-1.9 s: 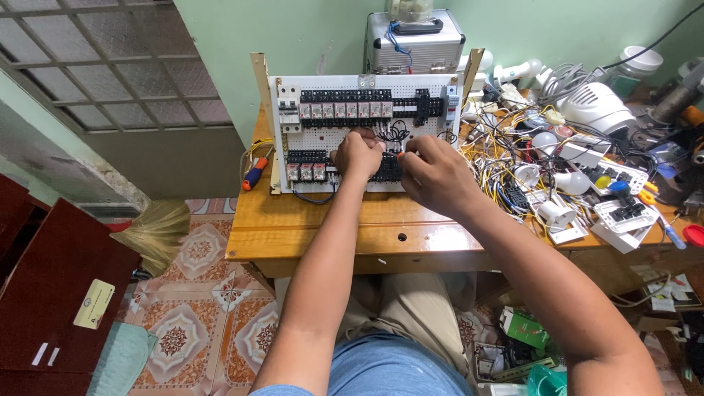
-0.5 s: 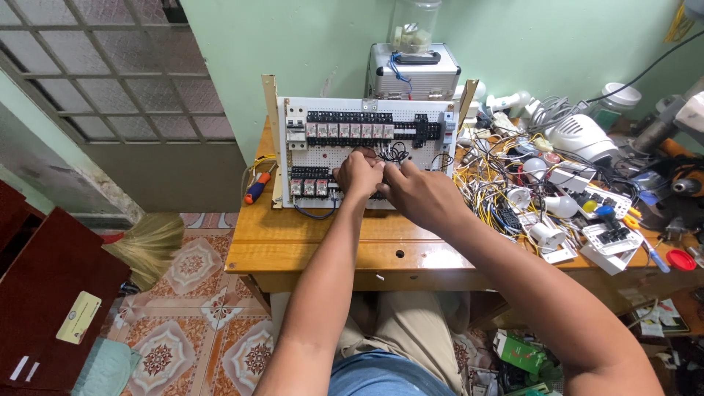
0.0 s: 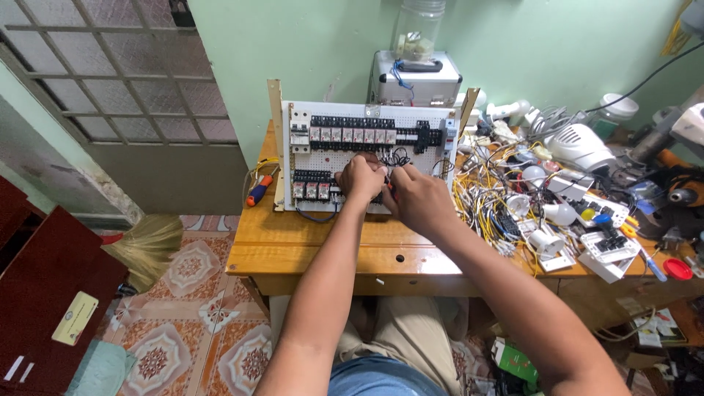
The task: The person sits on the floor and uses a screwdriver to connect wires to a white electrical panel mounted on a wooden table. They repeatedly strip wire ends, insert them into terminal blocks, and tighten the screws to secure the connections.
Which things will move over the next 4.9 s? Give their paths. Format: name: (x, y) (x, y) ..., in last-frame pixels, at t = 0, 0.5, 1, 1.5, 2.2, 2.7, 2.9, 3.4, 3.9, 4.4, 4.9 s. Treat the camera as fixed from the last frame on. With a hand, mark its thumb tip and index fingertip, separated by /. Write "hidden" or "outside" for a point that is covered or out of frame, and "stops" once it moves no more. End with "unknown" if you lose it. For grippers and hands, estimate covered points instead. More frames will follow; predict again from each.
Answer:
orange and blue screwdriver: (389, 186) (425, 208) (419, 235) (418, 232) (414, 241) (415, 233) (415, 231) stops
right hand: (386, 190)/(398, 186) (429, 201)/(432, 205) (429, 220)/(431, 226) (427, 218)/(429, 224) (426, 226)/(428, 234) (426, 219)/(426, 225) (426, 219)/(428, 225) (428, 216)/(429, 223) stops

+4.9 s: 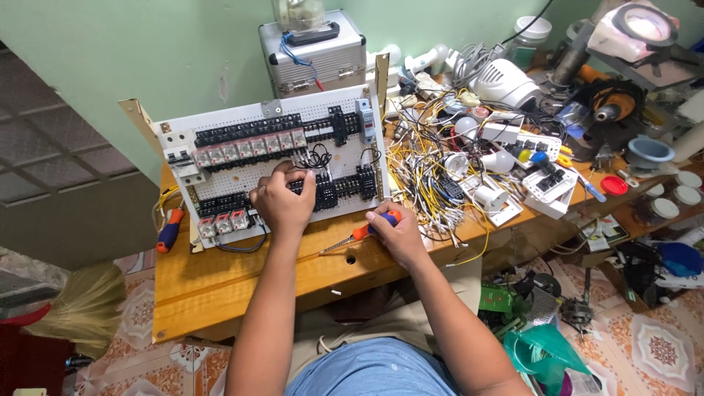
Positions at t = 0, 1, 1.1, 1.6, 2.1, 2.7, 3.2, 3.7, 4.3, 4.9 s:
orange and blue screwdriver: (362, 232) hidden hidden (390, 225) (370, 223) (384, 219) (369, 228) (367, 227) (346, 258) (332, 231)
short black wire with white ends: hidden hidden hidden (446, 121) (413, 125) (327, 201) (321, 219) (323, 230) (315, 244) (310, 240)
left hand: (311, 177)/(295, 168) (435, 168)/(435, 166) (436, 166)/(435, 163) (442, 145)/(441, 142) (400, 143)/(402, 137) (315, 227)/(305, 227) (319, 254)/(311, 252) (311, 251)/(310, 250) (318, 248)/(317, 240) (320, 250)/(311, 236)
right hand: (370, 214)/(372, 218) (377, 231)/(376, 231) (377, 232)/(375, 231) (374, 222)/(373, 220) (381, 212)/(383, 211) (351, 212)/(352, 189) (345, 220)/(339, 205) (345, 223)/(342, 219) (330, 256)/(321, 250) (305, 238)/(309, 234)

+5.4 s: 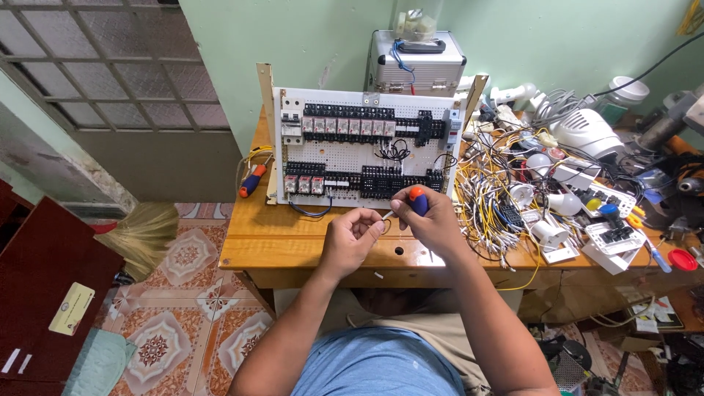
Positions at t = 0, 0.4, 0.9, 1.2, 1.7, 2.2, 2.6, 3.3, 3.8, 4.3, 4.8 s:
orange and blue screwdriver: (421, 212) (423, 213) (419, 217) (415, 220) (415, 218) (420, 227) (422, 242) stops
short black wire with white ends: (386, 218) (385, 218) (386, 229) (383, 227) (379, 225) (368, 195) (367, 151) stops
left hand: (383, 224)/(382, 220) (379, 222)/(380, 221) (385, 229)/(387, 236) (388, 232)/(387, 234) (380, 222)/(383, 223) (369, 192)/(371, 193) (361, 153)/(359, 152) (374, 149)/(371, 158) (369, 153)/(368, 153) stops
right hand: (392, 203)/(394, 201) (397, 207)/(397, 184) (390, 212)/(388, 195) (387, 216)/(385, 198) (388, 213)/(387, 200) (393, 210)/(393, 198) (405, 217)/(402, 211) (408, 213)/(405, 205) stops

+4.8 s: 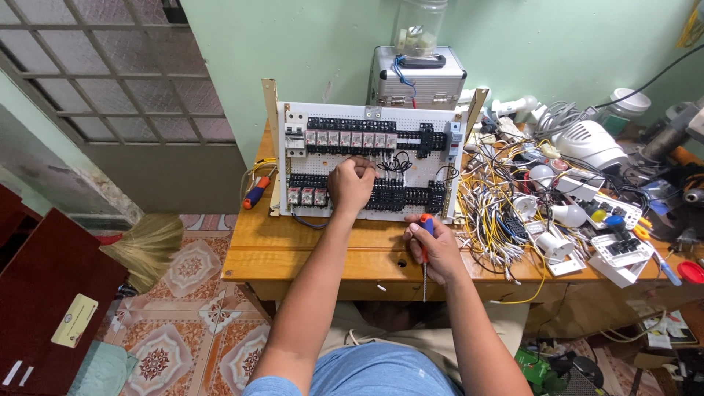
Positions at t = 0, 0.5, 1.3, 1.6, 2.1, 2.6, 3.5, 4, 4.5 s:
orange and blue screwdriver: (425, 253) (423, 253) (401, 162) (386, 160) hidden hidden hidden hidden hidden
right hand: (411, 225)/(408, 217) (417, 221)/(408, 217) (394, 166)/(393, 148) (378, 164)/(377, 150) (373, 164)/(367, 157) (373, 163)/(373, 161) (380, 166)/(378, 155) (379, 166)/(377, 155) (382, 173)/(373, 157)

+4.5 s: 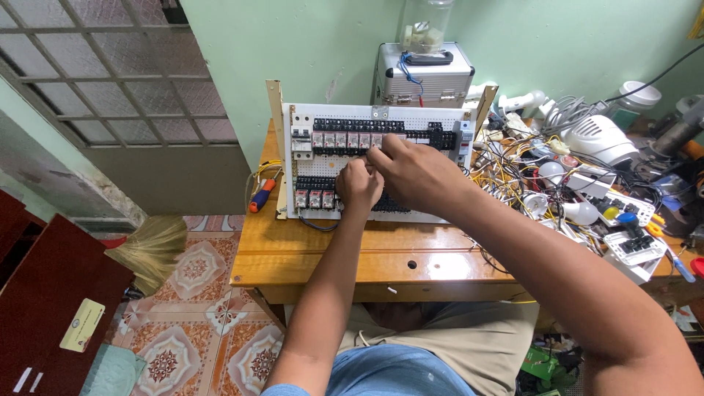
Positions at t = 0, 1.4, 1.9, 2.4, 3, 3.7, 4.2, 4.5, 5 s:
orange and blue screwdriver: hidden hidden (405, 182) (428, 238) (421, 244) (421, 244) (435, 257) (407, 234) (399, 230)
left hand: (374, 169)/(374, 181) (372, 175)/(378, 176) (377, 169)/(381, 171) (371, 174)/(377, 169) (384, 174)/(379, 166) (383, 178)/(381, 166) (382, 187)/(385, 176) (384, 179)/(386, 171) (385, 179)/(386, 166)
right hand: (390, 174)/(381, 159) (376, 161)/(385, 158) (397, 182)/(406, 176) (446, 222)/(446, 229) (434, 226)/(437, 231) (431, 228)/(435, 233) (429, 216)/(433, 230) (387, 194)/(385, 193) (388, 189)/(385, 189)

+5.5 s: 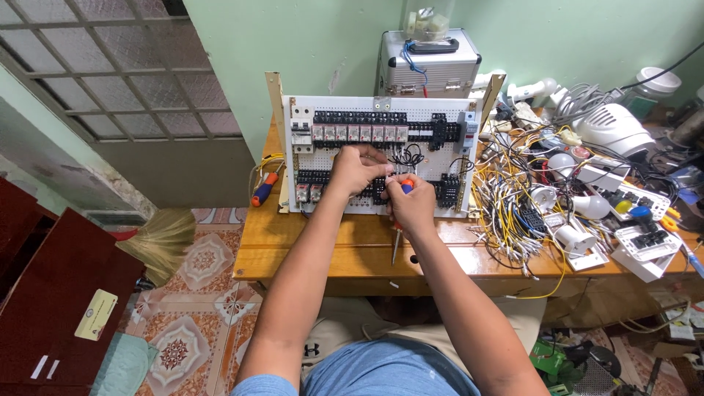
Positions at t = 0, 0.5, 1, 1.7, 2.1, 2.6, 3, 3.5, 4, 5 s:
orange and blue screwdriver: (398, 221) (404, 223) (439, 254) stops
right hand: (388, 181)/(387, 182) (388, 181)/(387, 183) (423, 210)/(416, 206) (417, 218)/(416, 211) stops

